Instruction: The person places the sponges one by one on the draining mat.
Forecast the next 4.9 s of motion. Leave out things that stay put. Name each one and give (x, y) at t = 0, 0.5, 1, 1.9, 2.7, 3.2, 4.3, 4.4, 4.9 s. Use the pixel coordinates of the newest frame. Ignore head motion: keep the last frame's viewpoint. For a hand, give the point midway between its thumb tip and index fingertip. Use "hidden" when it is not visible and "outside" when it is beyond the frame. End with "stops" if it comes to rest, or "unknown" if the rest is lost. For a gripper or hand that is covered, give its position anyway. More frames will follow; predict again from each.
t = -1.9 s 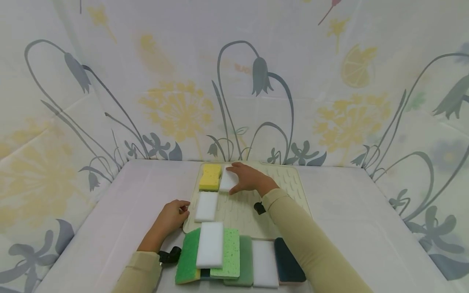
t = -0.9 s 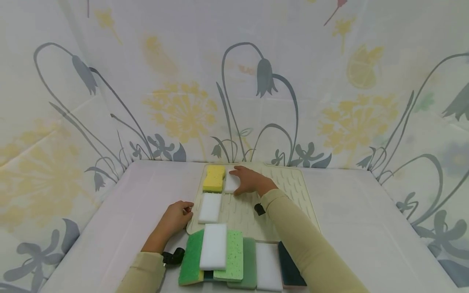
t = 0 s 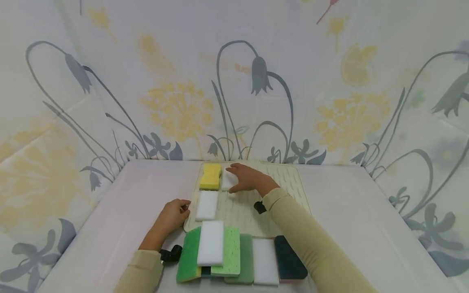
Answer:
right hand: (230, 179) (234, 184) (241, 196) (261, 217) (273, 235) (279, 249) (283, 259) (283, 259) (282, 254)

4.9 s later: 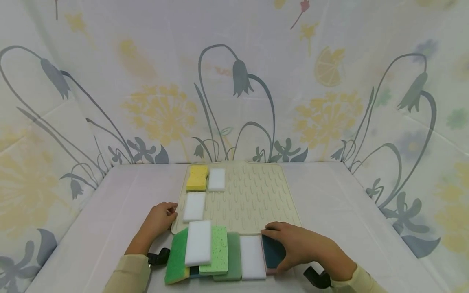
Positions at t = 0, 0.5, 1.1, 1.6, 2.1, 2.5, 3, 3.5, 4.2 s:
dark blue and pink sponge: (277, 251) (275, 246) (275, 237) (267, 230) (259, 225) (255, 222) (247, 219) (238, 215) (232, 209)
right hand: (268, 249) (268, 244) (267, 235) (258, 229) (252, 223) (248, 220) (240, 218) (232, 213) (228, 207)

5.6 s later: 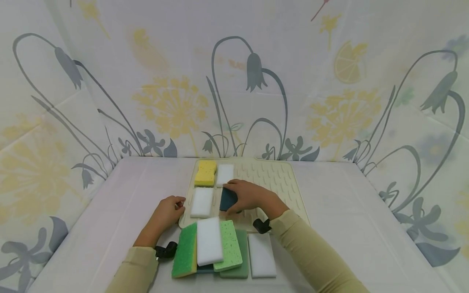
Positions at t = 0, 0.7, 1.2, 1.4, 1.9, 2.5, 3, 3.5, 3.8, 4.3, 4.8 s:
right hand: (227, 198) (220, 199) (220, 199) (220, 199) (227, 201) (242, 217) (249, 230) (253, 240) (255, 245) (255, 252) (255, 255)

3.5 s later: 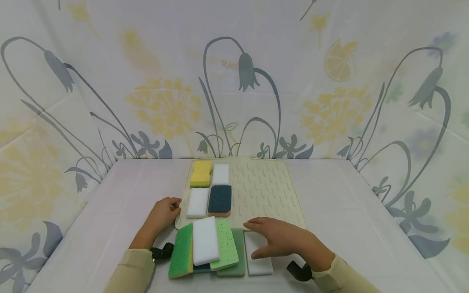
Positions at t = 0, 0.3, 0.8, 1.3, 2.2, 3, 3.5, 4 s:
white sponge: (258, 253) (258, 253) (258, 253) (258, 253) (260, 251) (259, 241) (257, 232) (253, 222)
right hand: (249, 239) (251, 244) (250, 250) (250, 253) (254, 250) (254, 239) (252, 230) (249, 220)

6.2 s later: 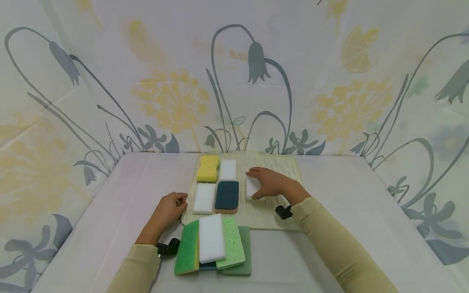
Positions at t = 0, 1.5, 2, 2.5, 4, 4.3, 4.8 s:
white sponge: (254, 186) (246, 172) stops
right hand: (251, 184) (245, 171) unknown

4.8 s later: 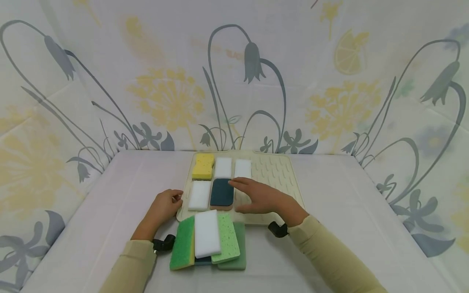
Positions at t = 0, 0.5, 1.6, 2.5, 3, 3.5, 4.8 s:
white sponge: (207, 234) (207, 234) (207, 234) (208, 234) (208, 233) (213, 230) (234, 212)
right hand: (235, 195) (226, 206) (209, 232) (206, 239) (207, 236) (212, 233) (233, 215)

